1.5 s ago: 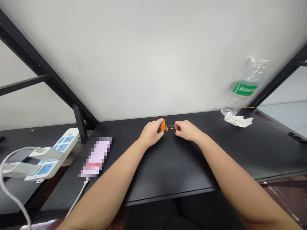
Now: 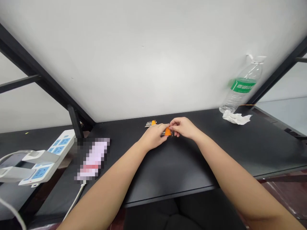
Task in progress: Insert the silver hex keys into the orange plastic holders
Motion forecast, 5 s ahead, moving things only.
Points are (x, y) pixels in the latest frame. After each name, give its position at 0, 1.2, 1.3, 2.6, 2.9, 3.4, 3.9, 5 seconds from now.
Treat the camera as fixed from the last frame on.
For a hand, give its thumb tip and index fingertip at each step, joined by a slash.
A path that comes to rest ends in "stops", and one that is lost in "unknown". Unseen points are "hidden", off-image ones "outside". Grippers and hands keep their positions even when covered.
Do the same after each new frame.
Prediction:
orange hex key holder: (167, 132) (163, 126) (164, 127) (164, 126) (167, 128) (165, 125) stops
small silver hex key: (170, 128) (170, 123) (169, 125) (170, 124) (172, 125) (171, 122) stops
left hand: (166, 135)/(170, 127) (162, 131)/(164, 122) (163, 130)/(164, 121) (164, 130)/(166, 121) (165, 131)/(169, 122) (165, 129)/(166, 121) stops
right hand: (171, 127)/(170, 128) (176, 128)/(175, 128) (175, 128)/(173, 129) (176, 126)/(175, 127) (175, 124)/(175, 126) (174, 122)/(174, 124) stops

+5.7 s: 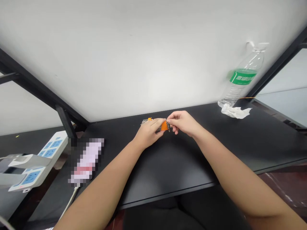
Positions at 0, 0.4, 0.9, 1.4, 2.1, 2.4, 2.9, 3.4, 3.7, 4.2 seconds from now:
orange hex key holder: (164, 127) (163, 125) (163, 126) (159, 122) (158, 122) (158, 123) (159, 124) (160, 124) (161, 124) (165, 128)
small silver hex key: hidden hidden hidden hidden hidden hidden (173, 128) (165, 120) (165, 121) (168, 123)
left hand: (163, 129)/(166, 120) (160, 129)/(165, 119) (161, 129)/(165, 122) (159, 126)/(160, 116) (158, 127)/(159, 118) (158, 128)/(159, 118) (158, 128)/(160, 118) (160, 128)/(161, 118) (161, 128)/(162, 118) (163, 130)/(167, 122)
right hand: (167, 121)/(168, 122) (169, 122)/(167, 122) (169, 126)/(167, 124) (169, 129)/(170, 131) (165, 128)/(163, 123) (172, 123)/(167, 121) (178, 131)/(178, 131) (171, 124)/(170, 124) stops

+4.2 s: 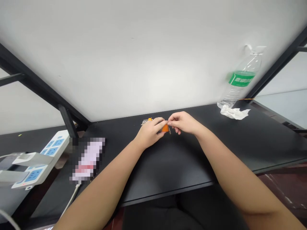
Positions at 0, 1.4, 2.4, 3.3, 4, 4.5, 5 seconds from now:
orange hex key holder: (165, 128) (180, 117) (182, 113) hidden (179, 116) stops
orange hex key holder: (150, 119) (150, 123) (156, 128) (157, 126) (156, 125) (156, 124) (158, 126)
left hand: (163, 130)/(167, 122) (154, 126)/(153, 120) (158, 131)/(155, 126) (156, 128)/(158, 124) (157, 127)/(159, 127) (159, 127)/(158, 126) (160, 128)/(159, 127)
right hand: (169, 123)/(170, 125) (182, 119)/(181, 119) (180, 114)/(182, 116) (173, 118)/(173, 117) (166, 128)/(163, 125) (165, 127)/(166, 124) (165, 133)/(162, 128)

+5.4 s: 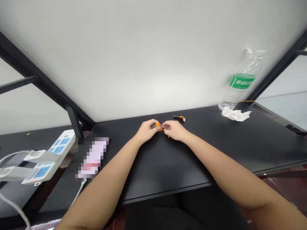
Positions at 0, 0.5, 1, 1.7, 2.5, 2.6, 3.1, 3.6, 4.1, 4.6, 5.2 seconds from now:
silver hex key: hidden hidden hidden hidden (163, 127) (163, 128) (168, 136) (166, 131) hidden hidden (166, 130)
thin silver hex key: hidden hidden hidden hidden hidden hidden hidden hidden (162, 126) (163, 127) (166, 133)
right hand: (166, 131)/(164, 130) (171, 129)/(169, 128) (171, 126)/(168, 124) (171, 129)/(170, 131) (164, 132)/(163, 128) (165, 132)/(165, 128) (174, 133)/(173, 131) (172, 131)/(169, 129) (164, 129)/(162, 127) (164, 129)/(163, 127) (173, 133)/(171, 131)

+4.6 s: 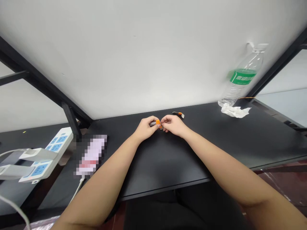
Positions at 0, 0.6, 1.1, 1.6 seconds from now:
thin silver hex key: (162, 124) (165, 131) (167, 127) hidden
left hand: (161, 125)/(160, 124) (157, 122)/(154, 121) (159, 123)/(157, 122) (161, 124)/(160, 124)
right hand: (162, 126)/(162, 124) (172, 130)/(170, 128) (172, 128)/(169, 125) (162, 126)/(162, 125)

